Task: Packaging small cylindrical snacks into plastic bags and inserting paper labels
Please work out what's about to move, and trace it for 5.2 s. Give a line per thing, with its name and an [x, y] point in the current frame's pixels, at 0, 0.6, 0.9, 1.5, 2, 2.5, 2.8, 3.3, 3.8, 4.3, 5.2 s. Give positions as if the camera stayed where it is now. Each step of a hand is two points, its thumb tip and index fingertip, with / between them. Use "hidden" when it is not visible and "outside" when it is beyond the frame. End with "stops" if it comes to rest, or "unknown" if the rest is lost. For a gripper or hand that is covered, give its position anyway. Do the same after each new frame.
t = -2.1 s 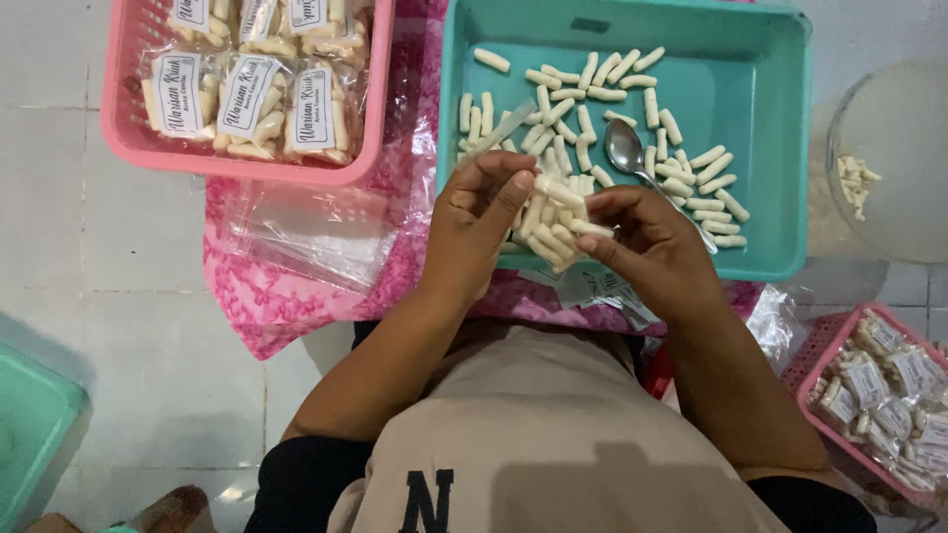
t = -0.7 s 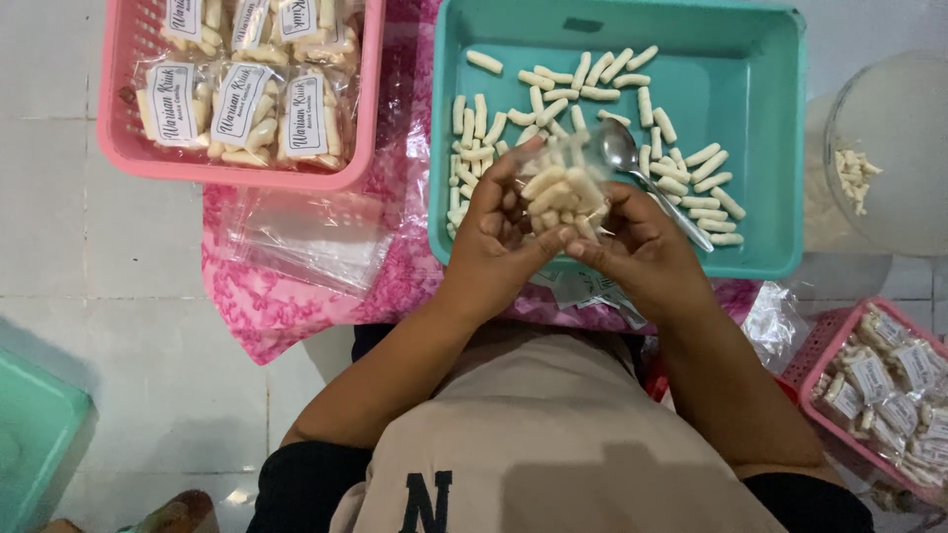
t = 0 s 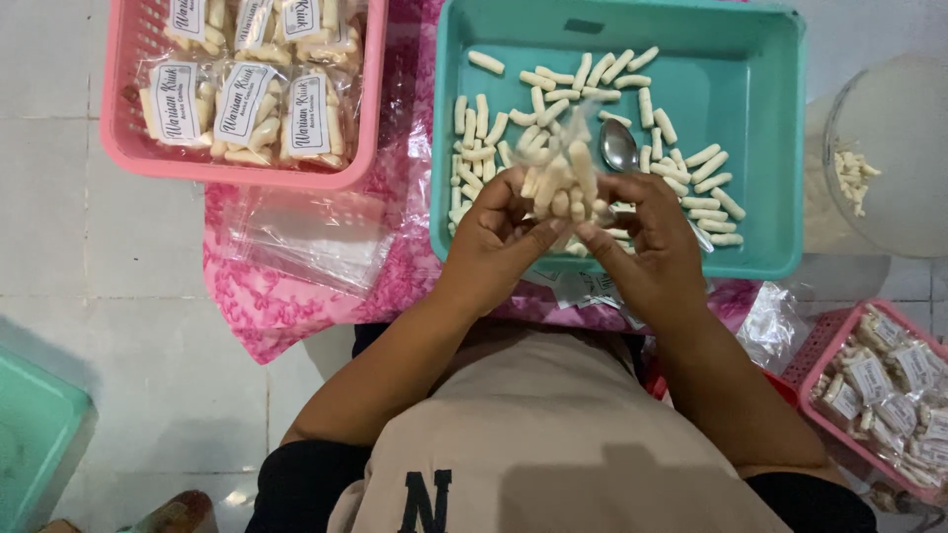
clear bag filled with snacks: [563, 178] [572, 190] [555, 212] [562, 228] [570, 245] [560, 251] [561, 252] [565, 260] [530, 290] [488, 293] [500, 293]
left hand: [565, 228]/[551, 175] [548, 216]/[541, 178] [560, 219]/[554, 181] [555, 213]/[558, 192] [563, 221]/[563, 199] [563, 212]/[567, 186] [549, 203]/[569, 205] [577, 303]/[582, 236] [537, 325]/[548, 282] [484, 330]/[493, 285] [502, 322]/[504, 272]
right hand: [583, 227]/[596, 184] [595, 225]/[609, 179] [589, 234]/[593, 194] [592, 220]/[591, 190] [590, 221]/[585, 201] [596, 223]/[590, 205] [596, 225]/[590, 200] [600, 243]/[603, 212] [592, 251]/[587, 242] [645, 325]/[640, 304] [605, 297]/[615, 279]

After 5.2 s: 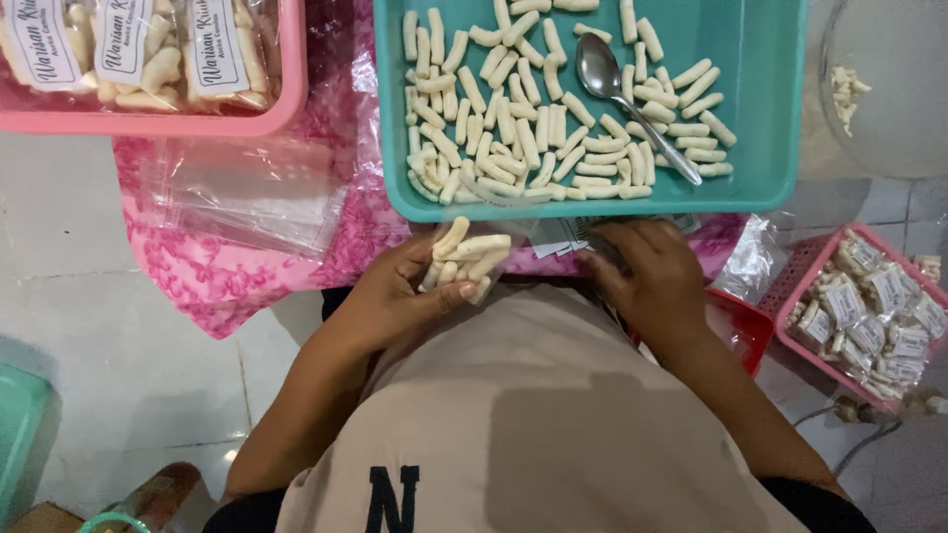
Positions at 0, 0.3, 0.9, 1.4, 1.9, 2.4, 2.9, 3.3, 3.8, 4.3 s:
clear bag filled with snacks: [468, 255] [470, 255] [470, 259] [473, 258] [482, 264] [481, 271] stops
white printed paper label: hidden hidden [615, 253] [693, 231] [581, 174] [535, 229] [544, 236] [520, 252] [501, 262] [494, 278]
left hand: [471, 287]/[471, 230] [472, 288]/[469, 226] [475, 291]/[475, 229] [471, 297]/[486, 245] [472, 303]/[484, 273] [471, 307]/[491, 266] [476, 309]/[493, 267] [478, 306]/[492, 269] [476, 313]/[493, 266] [472, 314]/[490, 259]
right hand: [585, 251]/[596, 230] [557, 254]/[563, 237] [646, 263]/[620, 237] [697, 239]/[698, 227] [609, 180]/[606, 163] [584, 220]/[550, 221] [566, 238]/[540, 235] [544, 254]/[525, 239] [535, 257]/[517, 226] [523, 255]/[507, 232]

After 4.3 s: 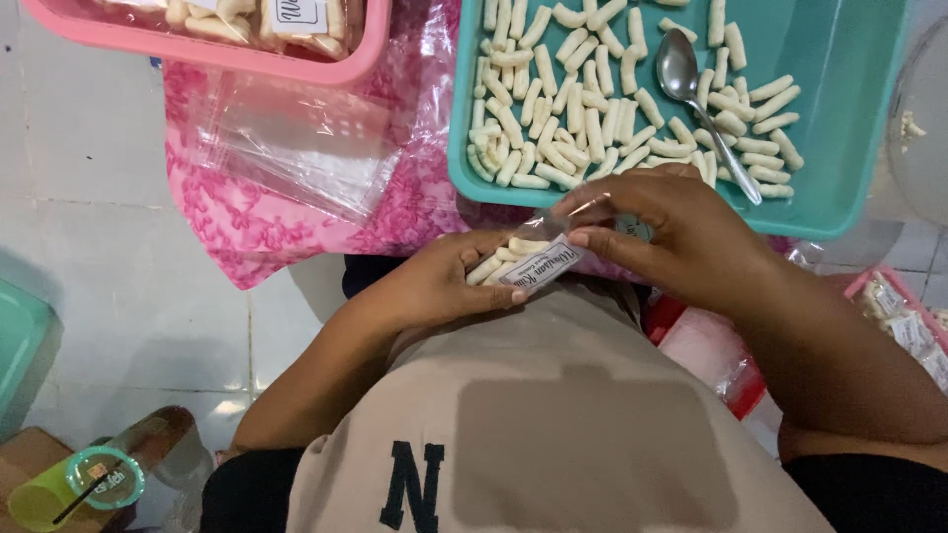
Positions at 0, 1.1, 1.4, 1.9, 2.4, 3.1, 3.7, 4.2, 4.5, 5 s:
clear bag filled with snacks: [524, 261] [540, 264] [544, 263] [540, 268] [543, 271] [542, 282] [556, 282] [560, 284] [560, 282] [555, 273]
white printed paper label: [541, 268] [555, 275] [554, 281] [548, 280] [546, 287] [548, 288] [562, 296] stops
left hand: [513, 301]/[533, 249] [546, 314]/[557, 252] [551, 277]/[556, 244] [553, 267]/[559, 235] [541, 271]/[542, 228] [539, 260]/[536, 241] [553, 288]/[568, 261] [558, 323]/[574, 274] [560, 325]/[579, 279] [557, 311]/[573, 273]
right hand: [577, 248]/[562, 222] [589, 269]/[585, 245] [570, 259]/[570, 225] [569, 260]/[576, 210] [555, 267]/[561, 220] [564, 269]/[567, 223] [610, 255]/[606, 201] [615, 285]/[607, 275] [610, 294]/[595, 289] [625, 284]/[590, 244]

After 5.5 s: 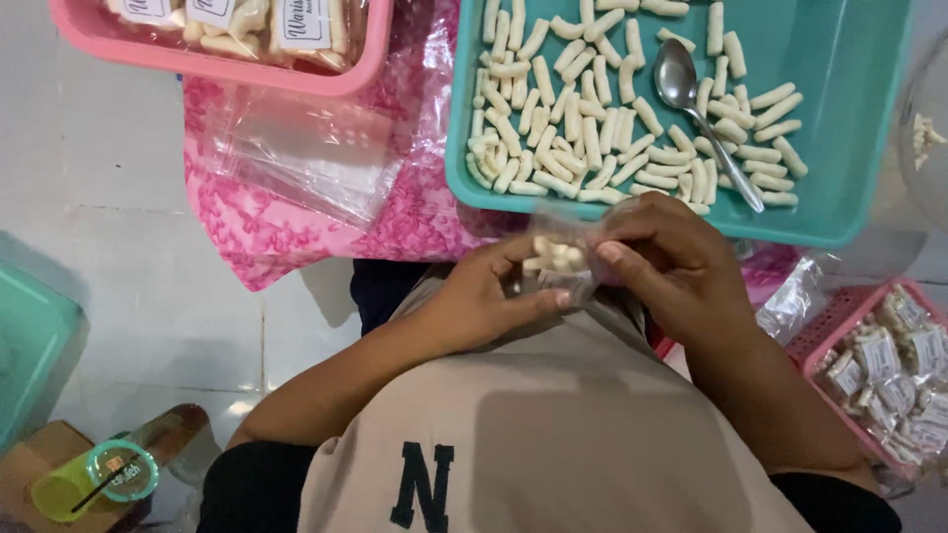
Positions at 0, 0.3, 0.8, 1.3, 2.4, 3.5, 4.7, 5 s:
clear bag filled with snacks: [558, 262] [556, 254] [532, 281] [518, 287] [499, 307] [347, 94] hidden hidden
white printed paper label: [564, 283] [557, 276] [540, 289] [522, 297] [507, 322] [359, 94] hidden hidden
left hand: [560, 306]/[573, 259] [549, 261]/[548, 236] [515, 240]/[525, 237] [502, 240]/[506, 209] [489, 322]/[483, 251] [358, 221]/[257, 137] [385, 194]/[384, 179] [457, 206]/[446, 161]
right hand: [604, 258]/[599, 250] [602, 245]/[607, 220] [577, 241]/[554, 246] [568, 248]/[543, 241] [541, 279]/[523, 263] [376, 88]/[388, 62] [558, 138]/[551, 105] [615, 172]/[615, 148]

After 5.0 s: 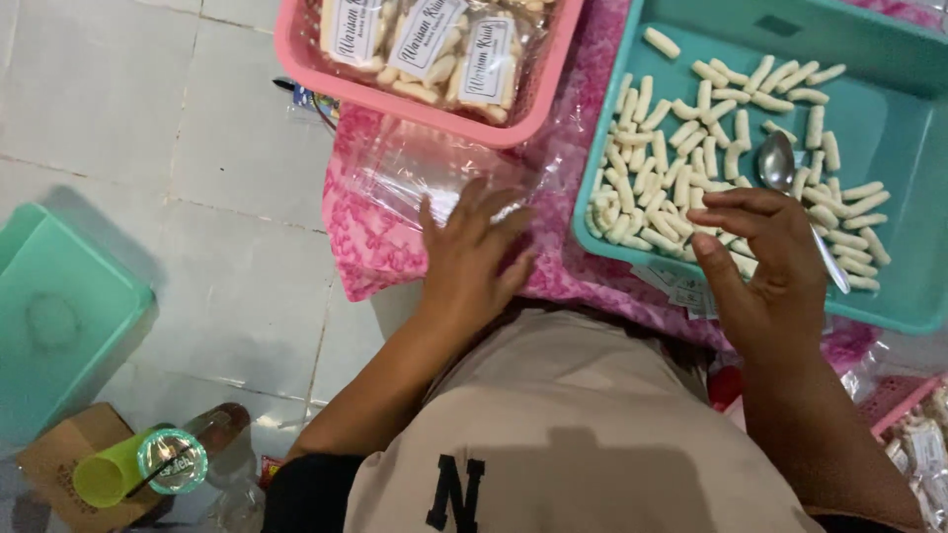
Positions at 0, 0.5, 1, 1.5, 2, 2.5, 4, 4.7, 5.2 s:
empty clear plastic bag: hidden [513, 199] [554, 223] [613, 254] [632, 232] [602, 243] [594, 280] [646, 254] [616, 276]
left hand: [535, 255]/[533, 215] [522, 224]/[545, 215] [500, 294]/[517, 257] [591, 321]/[610, 292] [609, 290]/[604, 286] [610, 275]/[586, 276] [575, 252]/[574, 254] [608, 344]/[591, 237] [578, 259]/[562, 262]
right hand: [695, 243]/[698, 222] [724, 265]/[732, 246] [646, 312]/[626, 285] [635, 279]/[616, 274] [664, 275]/[665, 228] [641, 288]/[645, 278] [635, 316]/[613, 300] [687, 279]/[661, 280] [656, 316]/[628, 291]

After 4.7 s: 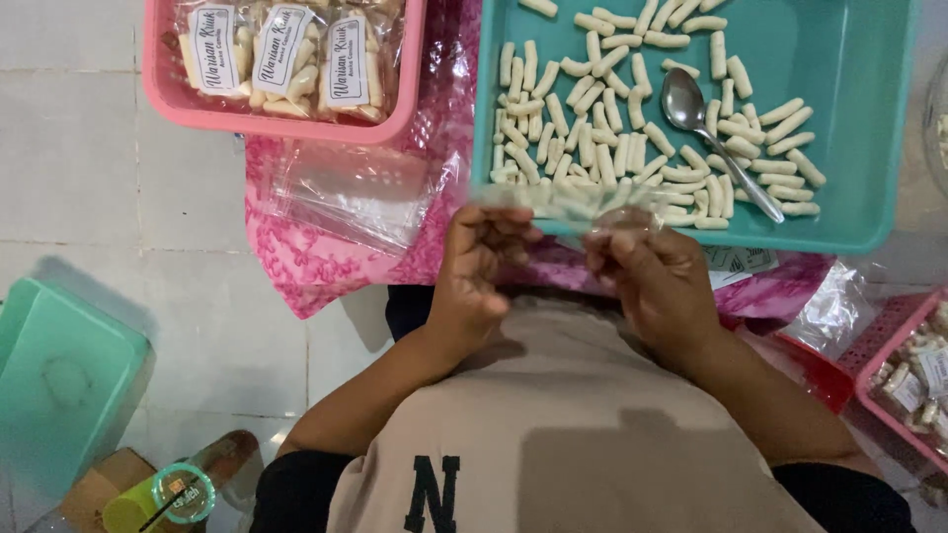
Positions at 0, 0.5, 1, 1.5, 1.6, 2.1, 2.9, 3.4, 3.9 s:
empty clear plastic bag: [563, 212] [535, 241] [527, 249] [519, 259] [515, 236] [526, 240] [554, 221] [542, 206] [445, 172]
left hand: [513, 314]/[503, 205] [490, 230]/[479, 236] [497, 233]/[483, 242] [520, 272]/[497, 199] [526, 334]/[476, 153] [462, 163]/[479, 120] [531, 181]/[505, 109] [530, 160]/[503, 98] [390, 129]/[365, 77]
right hand: [618, 229]/[595, 236] [583, 275]/[554, 253] [556, 289]/[554, 224] [572, 277]/[547, 240] [573, 278]/[552, 221] [600, 269]/[559, 252] [580, 268]/[567, 203] [607, 272]/[581, 218] [716, 201]/[733, 171]

